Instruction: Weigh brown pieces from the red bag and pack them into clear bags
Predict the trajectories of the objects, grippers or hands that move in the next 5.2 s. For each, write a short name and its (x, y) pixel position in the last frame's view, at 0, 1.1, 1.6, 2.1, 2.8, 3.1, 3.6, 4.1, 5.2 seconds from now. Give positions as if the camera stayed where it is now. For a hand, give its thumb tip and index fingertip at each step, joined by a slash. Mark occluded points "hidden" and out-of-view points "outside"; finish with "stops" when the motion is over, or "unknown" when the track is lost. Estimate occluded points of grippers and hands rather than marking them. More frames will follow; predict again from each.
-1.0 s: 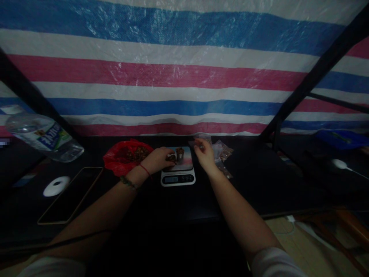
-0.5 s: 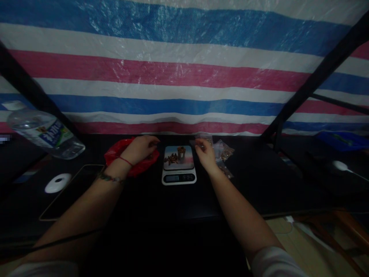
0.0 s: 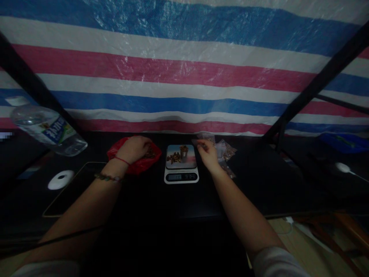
clear zip bag: (201, 145) (201, 144) (201, 144) (201, 145) (202, 144) (201, 144) (201, 144) (209, 146) (214, 142)
left hand: (150, 145)/(153, 145) (171, 159)/(171, 157) (161, 152)/(162, 150) unknown
right hand: (199, 145)/(196, 142) (198, 145)/(195, 144) (199, 146)/(195, 144) (198, 146)/(195, 144) (198, 146)/(194, 144) (198, 146)/(194, 144) (198, 146)/(194, 145) (214, 142)/(214, 139) (224, 138)/(224, 128)

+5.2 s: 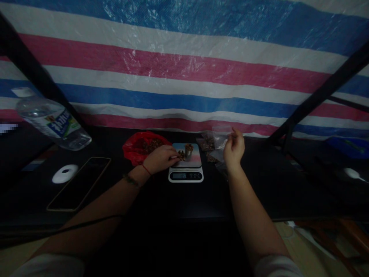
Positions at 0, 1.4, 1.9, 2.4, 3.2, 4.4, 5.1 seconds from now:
clear zip bag: (221, 142) (203, 144) stops
left hand: (178, 159)/(179, 159) (168, 146)/(171, 145) (174, 154)/(177, 153) (176, 154)/(176, 156) (170, 149)/(173, 149) (175, 152)/(169, 157) (158, 145)/(161, 143)
right hand: (231, 138)/(232, 128) (211, 144)/(210, 139) (213, 143)/(211, 141) stops

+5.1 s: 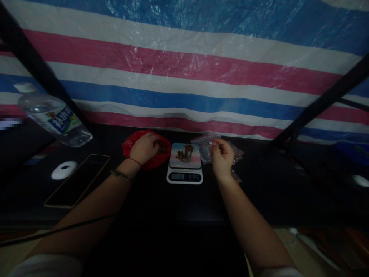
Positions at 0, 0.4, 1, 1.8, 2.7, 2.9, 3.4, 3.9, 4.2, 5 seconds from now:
left hand: (158, 144)/(161, 142) (172, 149)/(171, 151) (180, 159)/(179, 159) (158, 142)/(162, 140) (175, 158)/(182, 159) (175, 155)/(182, 156) (175, 153)/(181, 154) (179, 155)/(178, 156) (179, 154)/(179, 155) (154, 143)/(154, 144)

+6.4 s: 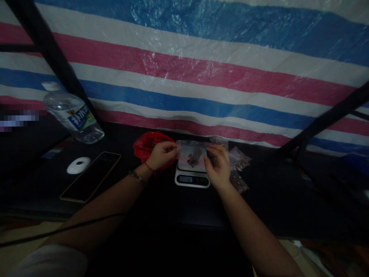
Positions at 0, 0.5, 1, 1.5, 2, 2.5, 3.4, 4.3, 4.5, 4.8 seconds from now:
clear zip bag: (192, 156) (179, 148) (182, 156) (182, 157) (181, 149) (182, 157) stops
left hand: (180, 150)/(179, 151) (180, 151)/(181, 152) (184, 160)/(183, 150) (185, 167)/(188, 148) (174, 144)/(173, 133) (180, 165)/(183, 141) (186, 168)/(186, 150) (190, 166)/(188, 152) stops
right hand: (204, 158)/(202, 152) (184, 151)/(183, 144) (187, 157)/(185, 158) (187, 158)/(182, 158) (188, 154)/(184, 149) (181, 160)/(180, 149) (204, 150)/(206, 140) (195, 159)/(195, 149) stops

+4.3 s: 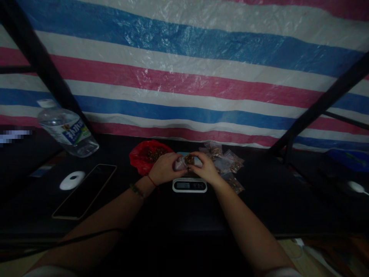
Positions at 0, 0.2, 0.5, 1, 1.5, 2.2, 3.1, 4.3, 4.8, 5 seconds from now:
portion of brown pieces: (189, 161) (189, 161) (188, 161) (181, 163) (179, 163) (179, 165) (177, 163) (181, 163) stops
right hand: (191, 165)/(190, 155) (190, 166)/(189, 155) (189, 167)/(190, 156) (190, 163)/(190, 151) (191, 163)/(190, 150) (190, 166)/(187, 154) (196, 161)/(195, 146) (201, 162)/(193, 156) (199, 166)/(192, 160) (195, 166)/(189, 160)

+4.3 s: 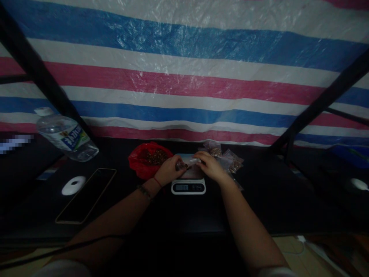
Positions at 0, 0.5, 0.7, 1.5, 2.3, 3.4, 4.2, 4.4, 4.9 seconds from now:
clear zip bag: (183, 164) (184, 165) (183, 166) (181, 165) (181, 166) (175, 171) (183, 170) (184, 167) (183, 173)
portion of brown pieces: (179, 165) (179, 166) (178, 167) (175, 164) (177, 168) (169, 176) (183, 173) (183, 171) (184, 177)
left hand: (185, 169)/(183, 164) (182, 170)/(183, 166) (182, 170)/(181, 167) (182, 165)/(180, 161) (187, 177)/(184, 162) (171, 166)/(183, 163) (184, 178)/(187, 172) (183, 175)/(186, 171) (179, 167)/(178, 170)
right hand: (199, 163)/(191, 158) (197, 168)/(190, 162) (193, 168)/(187, 162) (190, 170)/(186, 160) (188, 167)/(187, 160) (191, 166)/(190, 155) (192, 166)/(193, 166) (191, 165)/(191, 159) (189, 166)/(189, 167)

